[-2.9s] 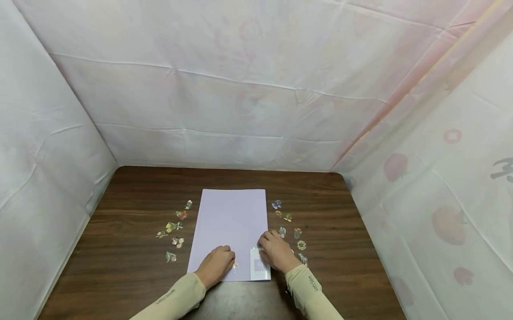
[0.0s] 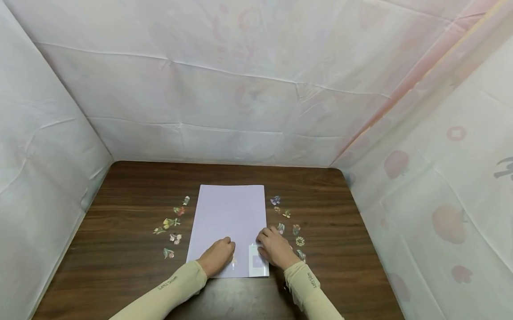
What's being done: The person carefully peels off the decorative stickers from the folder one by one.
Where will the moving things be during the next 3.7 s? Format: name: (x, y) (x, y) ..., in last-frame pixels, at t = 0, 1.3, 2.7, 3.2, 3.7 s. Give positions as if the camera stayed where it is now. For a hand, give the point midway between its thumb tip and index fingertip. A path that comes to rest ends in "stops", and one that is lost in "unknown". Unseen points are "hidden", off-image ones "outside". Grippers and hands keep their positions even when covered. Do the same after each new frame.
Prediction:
pale flower sticker: (233, 262) (233, 263) (160, 281) (152, 285) (146, 288)
left hand: (229, 254) (230, 255) (147, 289) (141, 289) (141, 287)

